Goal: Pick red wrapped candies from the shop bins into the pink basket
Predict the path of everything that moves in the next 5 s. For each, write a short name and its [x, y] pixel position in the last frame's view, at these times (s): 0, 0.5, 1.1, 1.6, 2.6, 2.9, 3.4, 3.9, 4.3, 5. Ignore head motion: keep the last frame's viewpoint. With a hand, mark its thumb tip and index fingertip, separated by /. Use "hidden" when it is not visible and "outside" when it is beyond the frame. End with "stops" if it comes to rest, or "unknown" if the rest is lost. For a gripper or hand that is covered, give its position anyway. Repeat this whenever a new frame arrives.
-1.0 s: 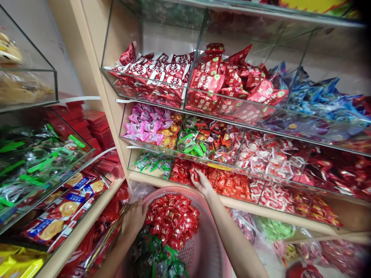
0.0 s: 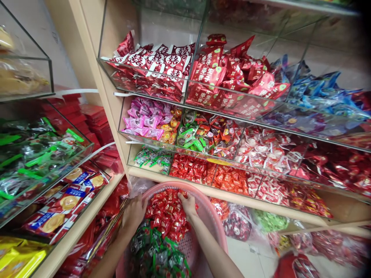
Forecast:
right hand: [178, 192]/[181, 196] [166, 210]/[166, 218] [161, 218]/[158, 222] [162, 215]/[158, 224] [153, 212]/[153, 218] [149, 212]/[148, 217] [151, 211]/[150, 218] [158, 225]/[159, 221] [153, 209]/[151, 216] [152, 205]/[150, 214]

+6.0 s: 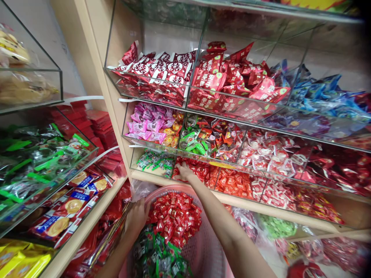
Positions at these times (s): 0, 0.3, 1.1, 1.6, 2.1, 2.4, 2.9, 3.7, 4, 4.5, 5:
handful of red wrapped candies: [180, 168] [180, 169] [186, 167] [176, 213] [171, 234] [171, 235] [174, 234] [175, 234] [175, 234] [168, 243] [168, 241]
left hand: [150, 203]/[146, 200] [150, 202]/[146, 201] [149, 203]/[145, 202] [153, 206]/[152, 199] [168, 230]/[166, 232] [167, 232]/[167, 234] [152, 216]/[150, 218] [150, 210]/[150, 211] [150, 212]/[149, 213] [168, 228]/[169, 226] [161, 199]/[158, 200]
right hand: [175, 178]/[175, 167] [175, 178]/[174, 172] [183, 163]/[183, 161] [180, 201]/[178, 200] [175, 220]/[173, 219] [175, 221]/[172, 220] [177, 220]/[175, 219] [178, 221]/[176, 220] [178, 220]/[174, 220] [170, 228]/[163, 230] [172, 226]/[163, 230]

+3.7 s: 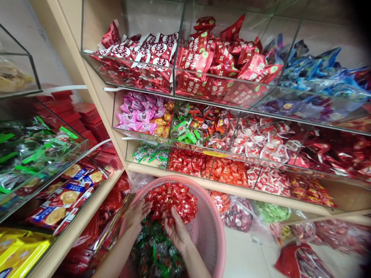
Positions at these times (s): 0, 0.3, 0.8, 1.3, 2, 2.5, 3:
handful of red wrapped candies: [169, 221] [169, 221] [163, 229] [163, 227] [165, 224] [169, 228] [168, 227]
left hand: [146, 200]/[146, 201] [145, 202]/[145, 202] [162, 215]/[163, 213] [156, 189]/[153, 191] unknown
right hand: [172, 209]/[171, 208] [173, 208]/[169, 208] [164, 216]/[158, 217] [166, 214]/[158, 217] [167, 213]/[160, 214] [168, 213]/[164, 215] [169, 213]/[163, 217]

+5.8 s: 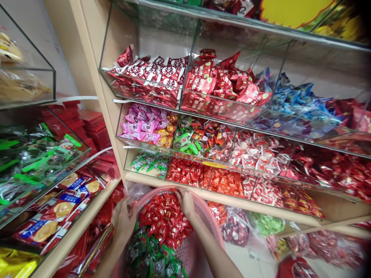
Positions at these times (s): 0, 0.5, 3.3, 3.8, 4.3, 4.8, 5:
pink plastic basket: [169, 242] [169, 240] [167, 241] [168, 246] [167, 249] [171, 252] [171, 252]
handful of red wrapped candies: hidden hidden [191, 173] [196, 173] [186, 193] [173, 222] [172, 226]
left hand: [136, 203]/[132, 197] [141, 208]/[137, 202] [134, 206]/[135, 205] [134, 204]/[136, 207] [134, 204]/[136, 205] [166, 219]/[170, 208] [163, 222]/[168, 213]
right hand: [177, 192]/[174, 188] [176, 198]/[171, 191] [187, 173]/[191, 170] [192, 168]/[191, 172] [189, 184]/[185, 189] [173, 211]/[170, 218] [173, 214]/[170, 223]

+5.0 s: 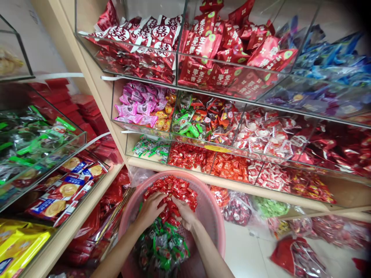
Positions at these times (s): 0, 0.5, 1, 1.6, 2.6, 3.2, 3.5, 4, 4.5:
left hand: [165, 204]/[169, 195] [161, 188]/[166, 186] [166, 180]/[169, 178] [168, 210]/[174, 200] [163, 181]/[166, 177] [168, 200]/[175, 193] [169, 209]/[173, 205] [156, 194]/[156, 189] [158, 193]/[159, 190]
right hand: [173, 196]/[171, 204] [177, 195]/[172, 198] [178, 196]/[174, 196] [175, 200]/[172, 198] [179, 197]/[175, 197] [176, 201]/[173, 196] [173, 204]/[169, 198] [175, 200]/[170, 200] [176, 200]/[171, 200]

